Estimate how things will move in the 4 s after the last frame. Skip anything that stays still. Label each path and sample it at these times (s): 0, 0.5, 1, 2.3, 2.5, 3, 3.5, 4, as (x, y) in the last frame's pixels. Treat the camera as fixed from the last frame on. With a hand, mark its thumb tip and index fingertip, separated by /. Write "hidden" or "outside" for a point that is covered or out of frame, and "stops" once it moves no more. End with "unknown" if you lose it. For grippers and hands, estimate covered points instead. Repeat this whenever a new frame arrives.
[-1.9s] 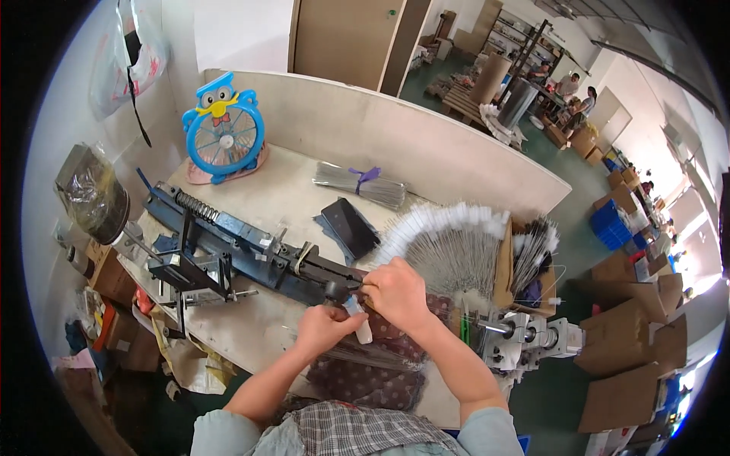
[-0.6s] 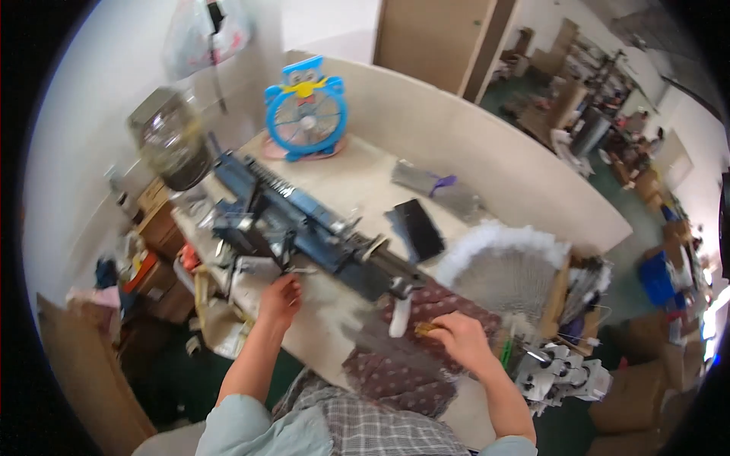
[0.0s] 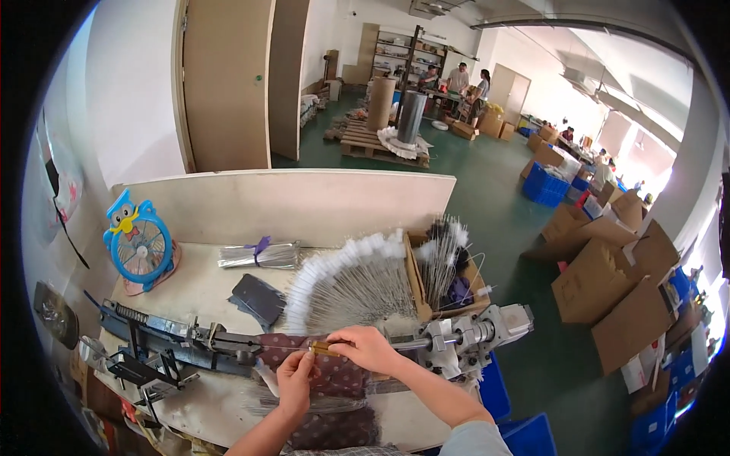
small brass bristle clip: (324, 348) (297, 343) (295, 350) (281, 347) stops
left hand: (310, 355)/(314, 355) (281, 355)/(286, 355) (276, 353)/(293, 356) (278, 354)/(285, 349) (274, 355)/(284, 350) (275, 352)/(283, 348) (272, 354)/(284, 347) (267, 354)/(280, 348)
right hand: (333, 349)/(330, 340) (309, 343)/(309, 336) (293, 346)/(295, 343) (291, 357)/(280, 344) (290, 358)/(279, 344) (295, 356)/(286, 343) (290, 358)/(281, 343) (284, 357)/(278, 335)

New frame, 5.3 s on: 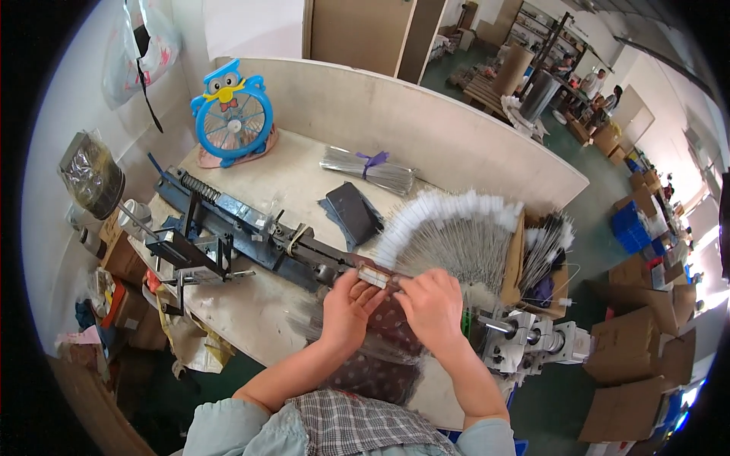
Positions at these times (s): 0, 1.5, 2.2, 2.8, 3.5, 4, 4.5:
small brass bristle clip: (372, 282) (370, 292) (370, 292) (370, 292) (370, 292) (370, 292) (370, 306)
clamp lever with white handle: hidden (304, 293) (304, 293) (304, 293) (301, 281) (347, 310) (341, 305)
wire-stem brush with white bristles: (397, 285) (397, 285) (397, 285) (436, 261) hidden hidden hidden
wire-stem brush with white bristles: hidden (375, 344) (503, 253) (450, 296) (421, 300) (378, 279) (442, 305)
left hand: (354, 273)/(369, 274) (279, 305)/(289, 297) (387, 333)/(394, 344) (444, 293)/(442, 284) (309, 273)/(329, 301) (358, 300)/(356, 310) (261, 284)/(265, 288)
right hand: (399, 298)/(403, 282) (427, 359)/(425, 350) (514, 312)/(514, 304) (466, 305)/(466, 301) (357, 275)/(361, 272) (390, 296)/(391, 287) (367, 311)/(372, 303)

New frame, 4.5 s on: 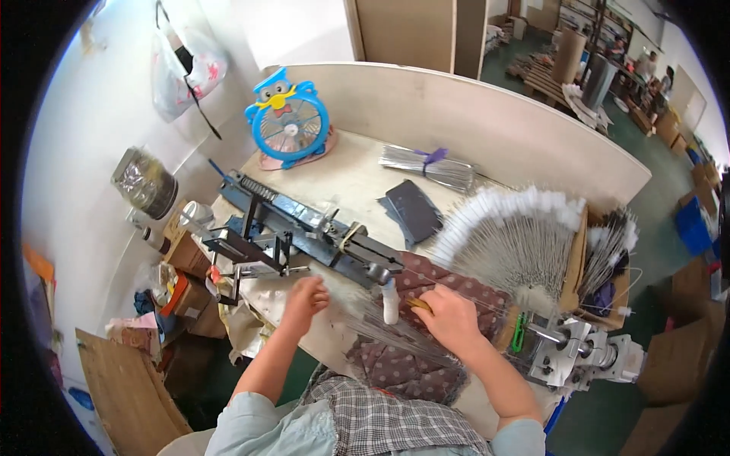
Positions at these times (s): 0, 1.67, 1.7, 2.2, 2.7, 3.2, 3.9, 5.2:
small brass bristle clip: (419, 304) (422, 271) (420, 269) (418, 278) (414, 277) (426, 278) (422, 275) (428, 274)
left hand: (315, 280)/(319, 284) (411, 276)/(416, 281) (412, 276)/(416, 282) (401, 273)/(413, 286) (377, 267)/(400, 280) (387, 273)/(412, 280) (416, 279)/(415, 279) (416, 277)/(417, 274)
right hand: (415, 309)/(421, 302) (424, 272)/(428, 267) (424, 273)/(427, 268) (426, 271)/(426, 269) (411, 287)/(421, 266) (414, 282)/(425, 263) (432, 293)/(435, 277) (429, 288)/(431, 272)

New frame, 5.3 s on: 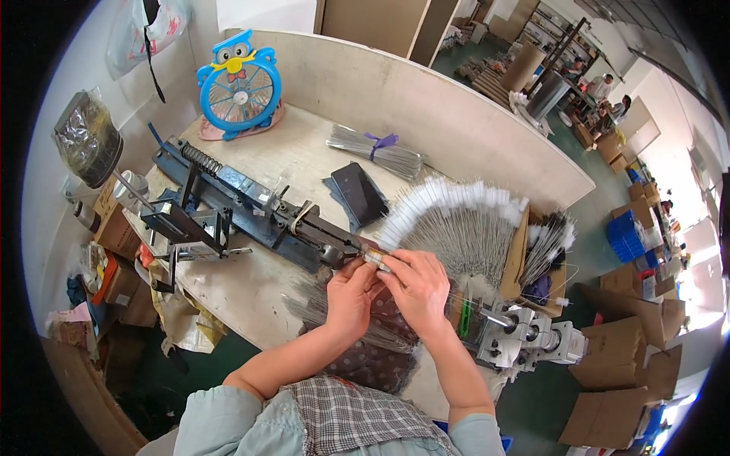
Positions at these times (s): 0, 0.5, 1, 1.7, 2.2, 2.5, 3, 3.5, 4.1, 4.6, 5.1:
small brass bristle clip: (378, 260) (377, 260) (371, 268) (363, 279) stops
clamp lever with white handle: hidden hidden hidden (352, 291) (352, 291) (352, 291) (297, 253) (331, 279) stops
wire-stem brush with white bristles: (416, 288) (416, 288) (416, 288) (416, 288) (416, 288) (416, 288) (416, 288) (412, 298) (398, 268) (395, 276) (394, 273)
thin metal wire stem: hidden hidden hidden (386, 314) (378, 325) (378, 326) (397, 325) (445, 257) (454, 243) (456, 252) (454, 250)
left hand: (369, 264)/(370, 260) (370, 265)/(371, 259) (340, 256)/(369, 257) (267, 271)/(276, 264) (164, 268)/(174, 272) (296, 291)/(304, 286) (296, 262)/(320, 281) (458, 316)/(464, 305) (449, 293)/(448, 291) (449, 301)/(445, 300) (447, 302)/(443, 300)
right hand: (385, 275)/(388, 259) (386, 277)/(389, 261) (402, 285)/(407, 270) (421, 328)/(421, 321) (419, 345)/(420, 341) (417, 345)/(417, 338) (452, 345)/(449, 336) (495, 299)/(494, 286) (472, 293)/(473, 291) (472, 299)/(473, 296) (471, 301)/(474, 297)

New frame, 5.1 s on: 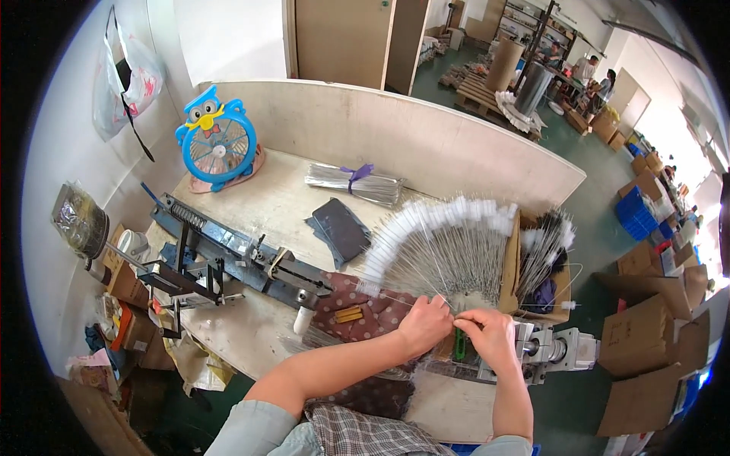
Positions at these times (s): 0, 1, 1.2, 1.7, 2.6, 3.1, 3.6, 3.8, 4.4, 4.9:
clamp lever with white handle: (303, 319) (303, 319) (303, 319) (303, 319) (303, 319) (303, 319) (296, 306) (335, 327) (316, 313) (325, 321)
wire-stem brush with white bristles: (395, 299) (394, 330) (397, 331) (398, 329) (530, 252) hidden hidden hidden hidden hidden
thin metal wire stem: (437, 274) (435, 285) (437, 285) (438, 289) (552, 327) (419, 337) (369, 328) (402, 333) (454, 336) (414, 323)
left hand: (441, 325)/(437, 323) (387, 393)/(389, 388) (388, 394)/(388, 390) (386, 394)/(391, 389) (503, 286)/(514, 277) (364, 346)/(372, 353) (297, 287)/(320, 311) (338, 323)/(323, 333) (330, 324)/(326, 316) (223, 295)/(231, 298)
right hand: (461, 323)/(464, 318) (466, 323)/(470, 319) (467, 323)/(471, 319) (465, 323)/(469, 319) (454, 326)/(459, 322) (402, 317)/(403, 310) (349, 292)/(352, 290) (342, 296)/(345, 299) (350, 319)/(347, 307) (354, 323)/(357, 310)

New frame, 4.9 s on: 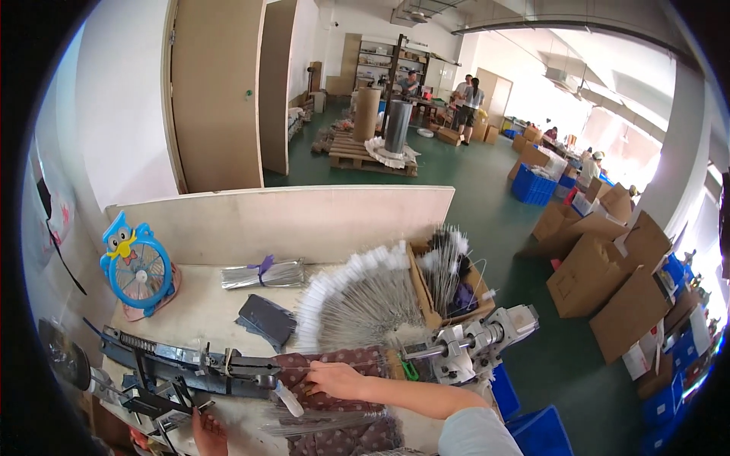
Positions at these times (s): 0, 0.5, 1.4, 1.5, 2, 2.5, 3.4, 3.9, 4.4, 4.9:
small brass bristle clip: (306, 388) (325, 395) (336, 370) (319, 358) (303, 365) (306, 364) (305, 368) stops
left hand: (194, 409)/(202, 410) (197, 411)/(204, 414) (294, 373)/(301, 375) (291, 373)/(298, 375) (292, 372)/(298, 382) (274, 373)/(295, 369) (301, 372)/(302, 368) (295, 374)/(299, 367) (295, 373)/(301, 366) (285, 374)/(297, 373)
right hand: (313, 392)/(311, 380) (332, 394)/(331, 386) (346, 367)/(343, 360) (328, 358)/(328, 351) (308, 367)/(307, 362) (308, 372)/(307, 360) (320, 374)/(312, 362) (310, 379)/(296, 364) (311, 378)/(297, 362) (305, 375)/(297, 356)

